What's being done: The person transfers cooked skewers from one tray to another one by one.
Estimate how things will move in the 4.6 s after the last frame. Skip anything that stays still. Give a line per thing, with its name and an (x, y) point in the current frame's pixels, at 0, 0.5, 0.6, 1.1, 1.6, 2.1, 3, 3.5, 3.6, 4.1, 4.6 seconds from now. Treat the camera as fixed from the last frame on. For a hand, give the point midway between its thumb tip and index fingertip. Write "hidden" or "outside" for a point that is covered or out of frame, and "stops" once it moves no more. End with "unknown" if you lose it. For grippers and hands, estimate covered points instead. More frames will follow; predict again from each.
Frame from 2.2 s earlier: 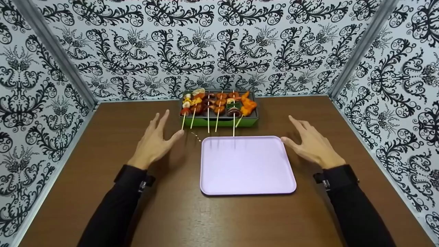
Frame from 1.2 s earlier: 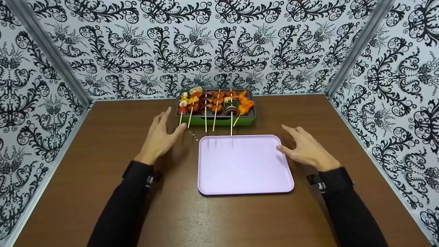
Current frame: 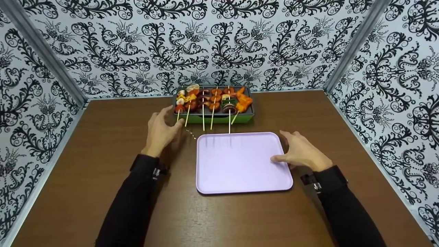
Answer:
skewer with white balls and red, yellow and green peppers: (180, 106) (180, 106) (180, 106) (179, 106) (179, 106) (179, 106) (178, 103) (182, 102) (185, 101) (201, 106) (221, 117)
left hand: (178, 115) (179, 115) (179, 115) (179, 119) (178, 120) (179, 122) (177, 120) (182, 120) (185, 120) (199, 126) (219, 138)

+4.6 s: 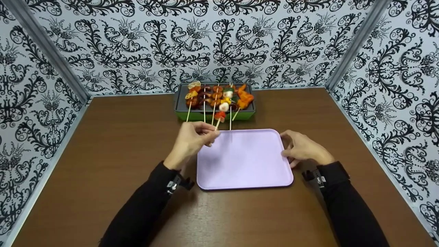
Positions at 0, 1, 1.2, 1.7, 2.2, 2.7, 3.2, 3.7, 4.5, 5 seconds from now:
skewer with white balls and red, yellow and green peppers: (222, 113) (256, 145) (258, 148) (264, 152) (272, 156) (277, 157) stops
left hand: (219, 134) (251, 165) (255, 169) (262, 175) (276, 182) (283, 184) (280, 183) (261, 159) (200, 111) (183, 107)

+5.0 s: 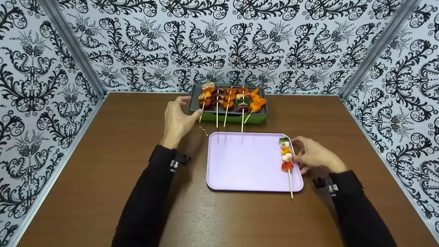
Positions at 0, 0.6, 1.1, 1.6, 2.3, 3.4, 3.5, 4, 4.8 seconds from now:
skewer with lotus root slices and mushroom: (205, 99) (205, 99) (205, 99) (205, 99) (204, 100) (212, 99) (213, 99) (220, 101) (234, 108)
left hand: (197, 107) (198, 109) (203, 116) (205, 118) (205, 119) (211, 120) (212, 120) (219, 123) (230, 133)

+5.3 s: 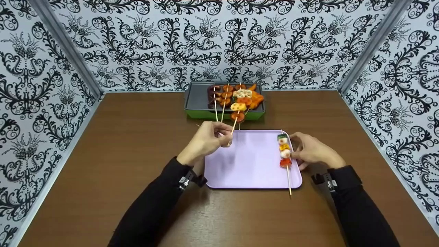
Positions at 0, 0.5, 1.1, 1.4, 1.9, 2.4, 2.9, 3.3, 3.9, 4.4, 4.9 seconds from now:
skewer with lotus root slices and mushroom: (238, 111) (242, 120) (248, 129) (252, 132) (258, 140) (262, 149) (265, 154) (267, 155) (270, 157) stops
left hand: (234, 136) (236, 145) (243, 155) (246, 158) (251, 167) (255, 175) (261, 181) (266, 184) (273, 186) (277, 187) (278, 186)

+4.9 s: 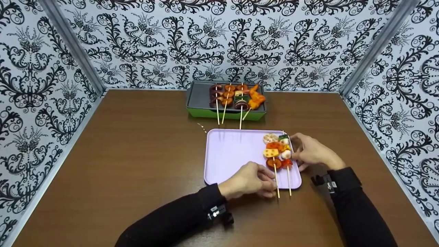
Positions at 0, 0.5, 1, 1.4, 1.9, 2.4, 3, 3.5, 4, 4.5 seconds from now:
left hand: (278, 186) (271, 176) (263, 159) (259, 150) (247, 136) (234, 124) (227, 119) (222, 118) (220, 119) (219, 121)

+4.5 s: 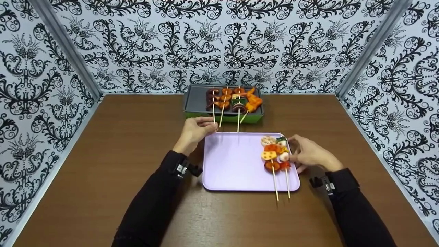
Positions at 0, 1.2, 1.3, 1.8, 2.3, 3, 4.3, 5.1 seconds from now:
skewer with dark red curved sausages: (213, 103) (212, 100) (213, 100) (220, 103) (228, 109) (239, 125) (251, 149) (253, 155)
left hand: (217, 125) (216, 124) (216, 125) (222, 130) (228, 143) (236, 159) (249, 180) (254, 185)

